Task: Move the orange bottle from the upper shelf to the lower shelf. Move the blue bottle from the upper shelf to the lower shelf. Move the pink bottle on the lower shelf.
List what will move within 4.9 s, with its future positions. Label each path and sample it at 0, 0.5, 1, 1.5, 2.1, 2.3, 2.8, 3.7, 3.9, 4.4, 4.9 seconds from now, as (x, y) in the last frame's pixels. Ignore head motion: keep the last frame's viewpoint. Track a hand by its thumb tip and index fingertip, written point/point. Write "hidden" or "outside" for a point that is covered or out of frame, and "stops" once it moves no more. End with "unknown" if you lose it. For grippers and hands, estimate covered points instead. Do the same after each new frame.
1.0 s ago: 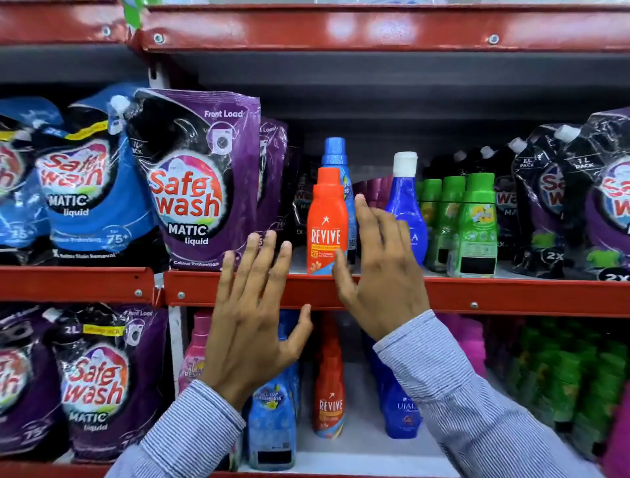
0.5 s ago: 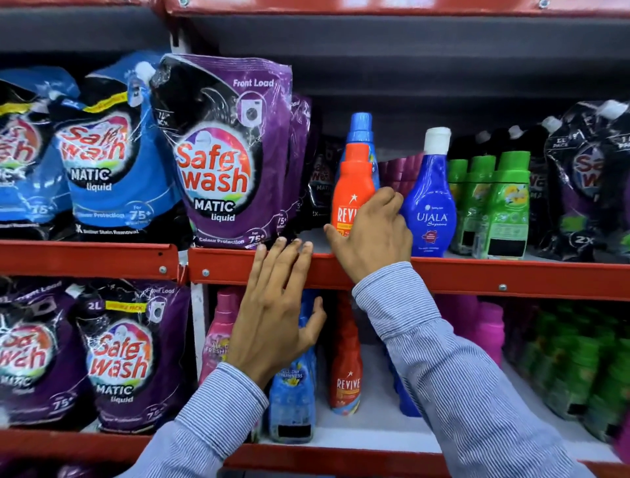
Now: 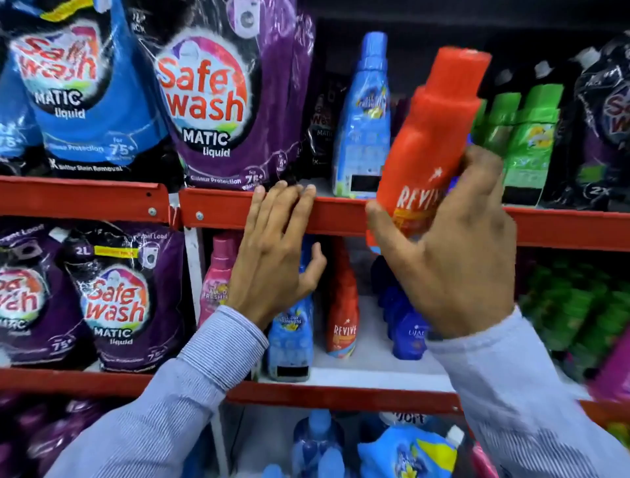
orange Revive bottle: (425, 153) (357, 324) (348, 340) (353, 344) stops
dark blue Ujala bottle with white cap: (455, 181) (455, 181) (455, 181) (455, 181) (464, 130) (478, 117) (536, 248) (418, 330) (428, 336) stops
pink Vanish bottle: (616, 367) (616, 367) (616, 367) (616, 367) (616, 367) (616, 367) (616, 367) (616, 367) (616, 367) outside outside
left hand: (315, 242)/(305, 186) (311, 243)/(306, 187) (307, 244)/(305, 186) (347, 246)/(331, 187) (383, 240)/(375, 183) (383, 240)/(375, 184) (385, 237)/(374, 185) (377, 234)/(366, 186) (417, 240)/(402, 182) (498, 413)/(489, 365) (473, 433)/(454, 394)
right hand: (378, 199)/(454, 156) (337, 350)/(371, 327) (327, 364)/(364, 336) (415, 255)/(458, 207) (411, 164)/(483, 96) (424, 154)/(505, 88) (482, 275)/(565, 222) (397, 355)/(435, 319) (457, 357)/(495, 328) (596, 374)/outside (604, 369)/outside

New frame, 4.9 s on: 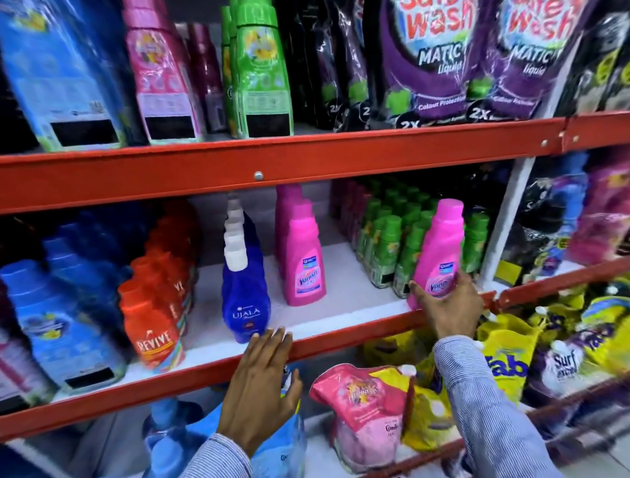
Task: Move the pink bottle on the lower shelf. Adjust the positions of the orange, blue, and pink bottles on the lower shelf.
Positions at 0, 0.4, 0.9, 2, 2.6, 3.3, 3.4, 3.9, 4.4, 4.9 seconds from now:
pink Vanish bottle: (438, 255) (371, 240) (304, 275) stops
left hand: (294, 378)/(285, 344) (272, 387)/(268, 352) (263, 392)/(261, 356) (139, 387)/(131, 345) (138, 389)/(125, 348) (209, 367)/(202, 329) (224, 358)/(213, 321) (237, 347)/(235, 308) (236, 348)/(224, 310) (272, 349)/(270, 316)
right hand: (410, 283)/(444, 275) (344, 274)/(383, 257) (283, 307)/(325, 283) (180, 356)/(178, 328) (185, 359)/(171, 335) (258, 335)/(269, 304) (256, 337)/(277, 304) (276, 337)/(262, 303) (274, 337)/(263, 301) (336, 315)/(332, 298)

